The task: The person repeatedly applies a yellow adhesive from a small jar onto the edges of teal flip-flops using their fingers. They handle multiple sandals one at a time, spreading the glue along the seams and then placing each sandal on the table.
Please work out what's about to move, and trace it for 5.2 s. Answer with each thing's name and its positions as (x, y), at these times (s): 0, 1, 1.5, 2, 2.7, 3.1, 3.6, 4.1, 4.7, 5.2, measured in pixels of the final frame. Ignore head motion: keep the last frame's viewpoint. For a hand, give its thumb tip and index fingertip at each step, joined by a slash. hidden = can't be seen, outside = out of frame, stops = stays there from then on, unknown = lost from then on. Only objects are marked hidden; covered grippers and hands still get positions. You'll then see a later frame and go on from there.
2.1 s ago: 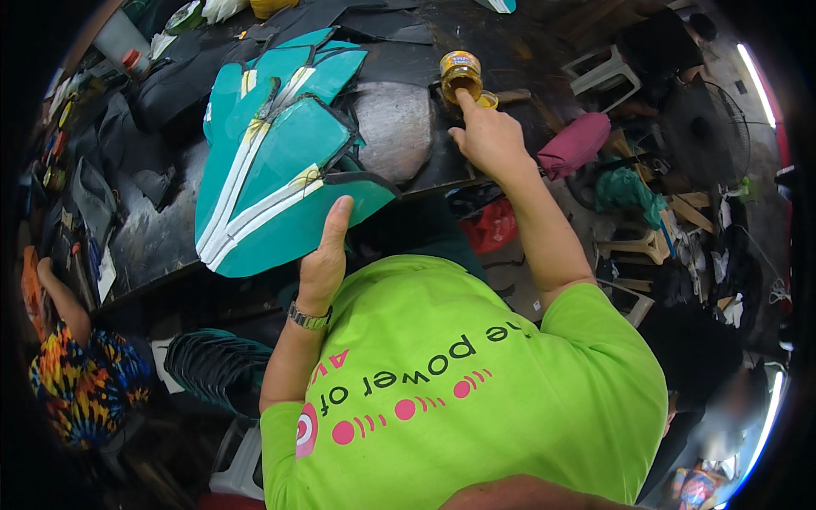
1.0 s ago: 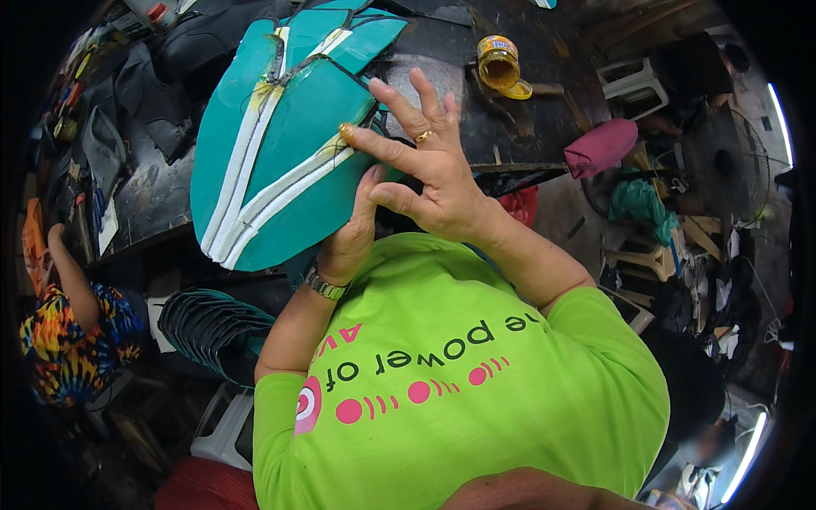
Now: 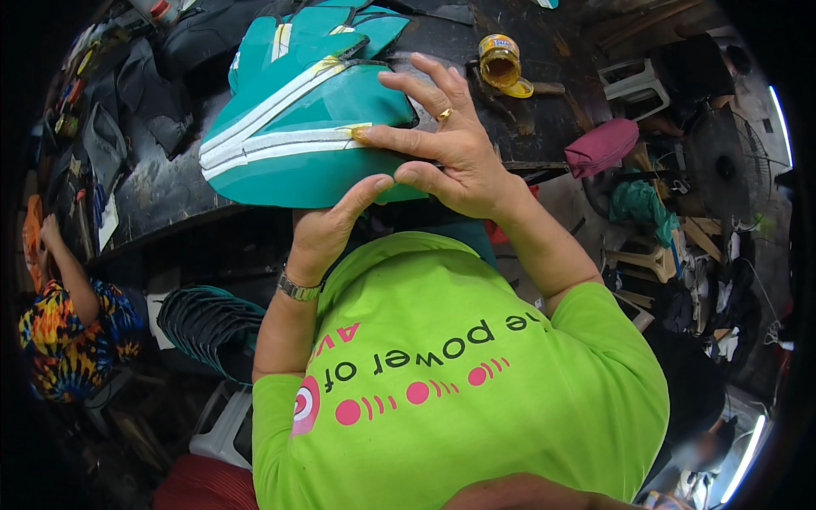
teal shoe upper with white stripes: (310, 117) (306, 104) (307, 105) (305, 113) (415, 103) outside (533, 4) (536, 6) (547, 10) (547, 10)
teal shoe upper with white stripes: (303, 28) (303, 28) (303, 28) (303, 28) (303, 28) (303, 28) (303, 28) (303, 28) (303, 28) (303, 55)
left hand: (379, 182)/(373, 162) (314, 145)/(341, 132) (347, 149)/(363, 144) (375, 167)/(380, 155) (388, 140)/(381, 91) (227, 119)/(223, 100) (216, 143)/(227, 121) (213, 146)/(226, 121) (207, 106)/(203, 90) (266, 53)/(232, 44)
right hand: (398, 178)/(372, 139) (432, 213)/(386, 163) (462, 143)/(430, 111) (427, 135)/(386, 123) (483, 76)/(380, 38) outside (562, 24)/(585, 31) (570, 18)/(599, 26) (550, 55)/(539, 43) (477, 111)/(494, 70)

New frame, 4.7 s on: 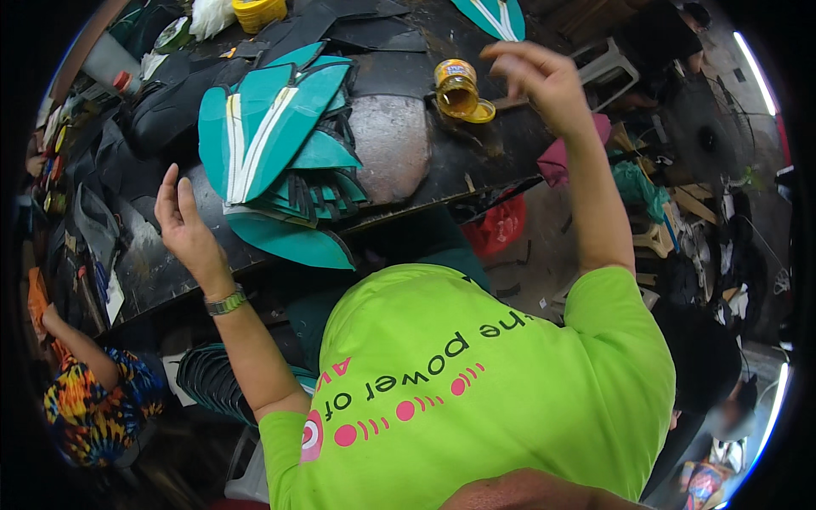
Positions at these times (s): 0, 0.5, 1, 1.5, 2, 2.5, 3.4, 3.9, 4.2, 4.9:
teal shoe upper with white stripes: (258, 127) (260, 123) (248, 126) (361, 211) (387, 250) (387, 257) (365, 255) (303, 202) (307, 197) (285, 194)
left hand: (185, 186)/(178, 169) (230, 122)/(197, 115) (212, 107)/(194, 98) (314, 188)/(317, 156) (336, 211)/(322, 153) (336, 225)/(330, 169) (309, 216)/(341, 184) (321, 205)/(309, 185) (317, 204)/(303, 180) (331, 209)/(304, 174)
right hand: (505, 72)/(493, 60) (444, 141)/(454, 95) (468, 132)/(467, 88) (405, 167)/(387, 118) (375, 156)/(332, 140) (381, 208)/(352, 185) (408, 194)/(416, 95) (374, 202)/(372, 147) (400, 166)/(361, 158) (472, 136)/(449, 117)

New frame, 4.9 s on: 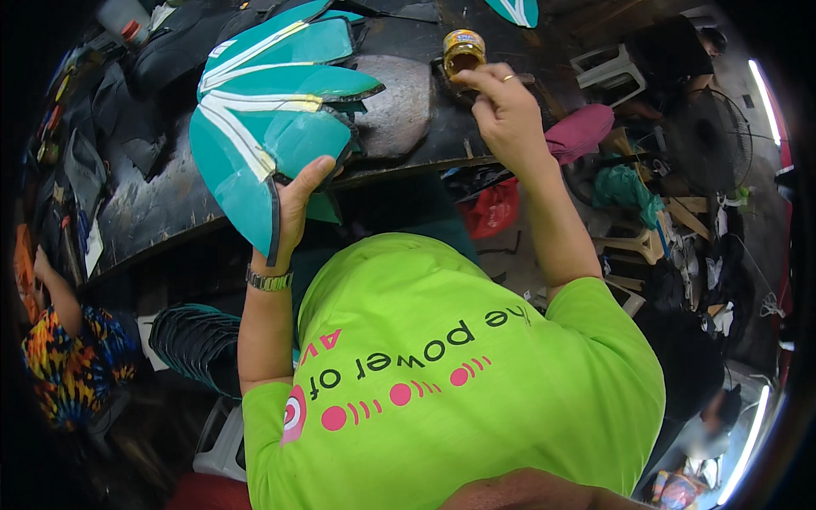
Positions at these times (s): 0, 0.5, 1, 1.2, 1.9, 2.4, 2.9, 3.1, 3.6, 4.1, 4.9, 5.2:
teal shoe upper with white stripes: (278, 138) (284, 141) (296, 136) (293, 139) (269, 137) (296, 149) (282, 150) (276, 152) (270, 152) (271, 155) (275, 142) (270, 142)
left hand: (324, 155)/(300, 121) (327, 164)/(306, 129) (341, 175)/(324, 142) (330, 179)/(309, 134) (323, 156)/(294, 125) (337, 217)/(344, 171) (348, 183)/(352, 167) (349, 187)/(352, 169) (352, 180)/(352, 164) (356, 188)/(356, 167) (355, 201)/(355, 198) (347, 199)/(348, 208)
right hand: (475, 101)/(455, 79) (463, 107)/(463, 70) (375, 155)/(348, 133) (362, 164)/(337, 142) (407, 154)/(446, 57) (374, 134)/(407, 46) (449, 106)/(464, 72) (448, 102)/(463, 83) (361, 164)/(344, 110) (344, 208)/(318, 155) (459, 106)/(466, 80) (451, 105)/(466, 75)

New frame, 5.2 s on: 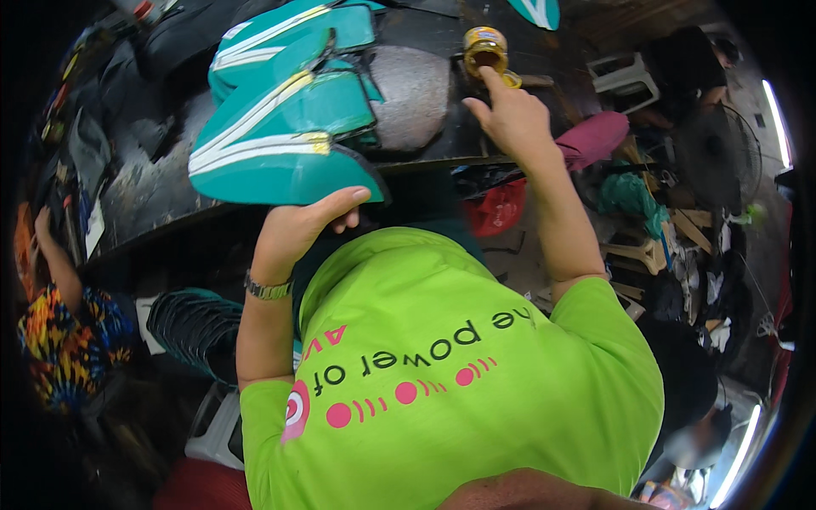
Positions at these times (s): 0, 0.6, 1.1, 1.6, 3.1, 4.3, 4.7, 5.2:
teal shoe upper with white stripes: (283, 127) (290, 129) (291, 117) (290, 88) (544, 21) stops
teal shoe upper with white stripes: (291, 33) (291, 33) (291, 33) (291, 33) (291, 33) (342, 66) (291, 134) (363, 206)
left hand: (359, 191)/(360, 200) (363, 207)/(361, 200) (339, 187)/(343, 185) (364, 181)/(353, 164) (268, 146)/(250, 136) (298, 78)/outside (233, 145)/(245, 102) (304, 150)/(314, 131)
right hand: (468, 102)/(485, 73) (359, 187)/(324, 163) (415, 248)/(378, 202) (401, 67)/outside (558, 32)/(604, 38) (445, 158)/(470, 55) (523, 106)/(516, 39) (464, 105)/(481, 74)

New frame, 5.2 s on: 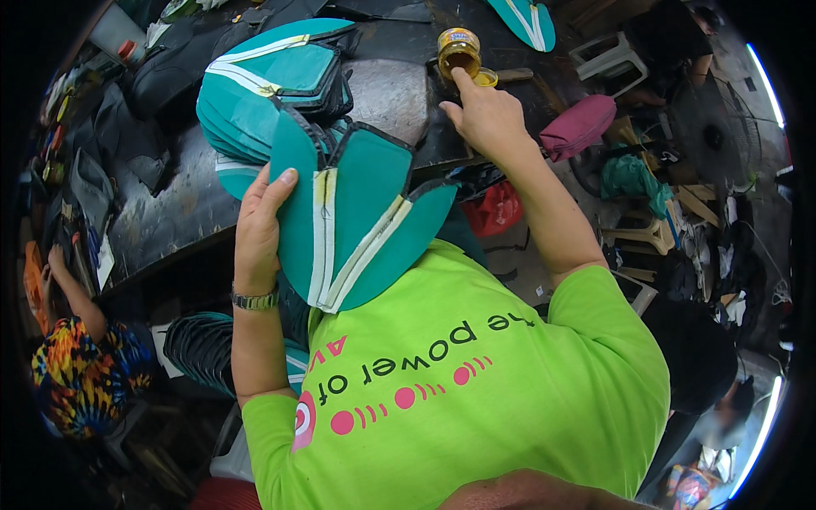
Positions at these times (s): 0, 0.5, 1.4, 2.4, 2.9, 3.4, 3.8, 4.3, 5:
teal shoe upper with white stripes: (354, 219) (382, 220) (375, 229) (321, 178) (295, 158) (291, 150) (282, 155) (293, 152) (293, 151)
left hand: (291, 173)/(300, 152) (334, 170)/(338, 129) (321, 176)/(332, 140) (352, 196)/(370, 165) (301, 184)/(294, 153) (310, 182)/(306, 149) (301, 178)/(277, 149) (319, 176)/(316, 150) (307, 179)/(314, 150)
right hand: (444, 109)/(457, 76) (398, 109)/(341, 105) (377, 224)/(351, 198) (360, 148)/(392, 65) (390, 129)/(339, 109) (380, 141)/(334, 150) (461, 110)/(459, 74) (416, 113)/(413, 93) (393, 210)/(364, 175)

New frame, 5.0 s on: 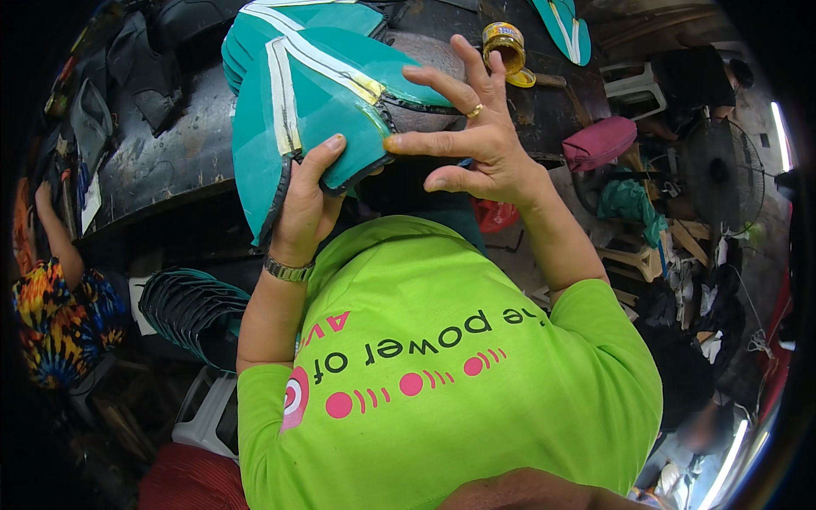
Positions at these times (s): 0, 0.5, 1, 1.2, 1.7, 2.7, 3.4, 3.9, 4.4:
teal shoe upper with white stripes: (319, 108) (323, 105) (305, 102) (344, 106) (314, 108) (297, 121) (292, 110) (306, 100) (319, 102)
left hand: (337, 138)/(346, 110) (344, 136)/(349, 107) (391, 138)/(365, 117) (381, 253)/(388, 170) (377, 161)/(380, 130) (375, 163)/(388, 153) (363, 158)/(367, 129) (372, 169)/(372, 161) (379, 172)/(381, 159)
right hand: (424, 187)/(399, 146) (423, 195)/(389, 145) (397, 135)/(444, 41) (407, 125)/(444, 24) (483, 94)/(500, 60) (388, 149)/(376, 88) (407, 177)/(392, 138) (480, 97)/(501, 63) (399, 177)/(364, 128)

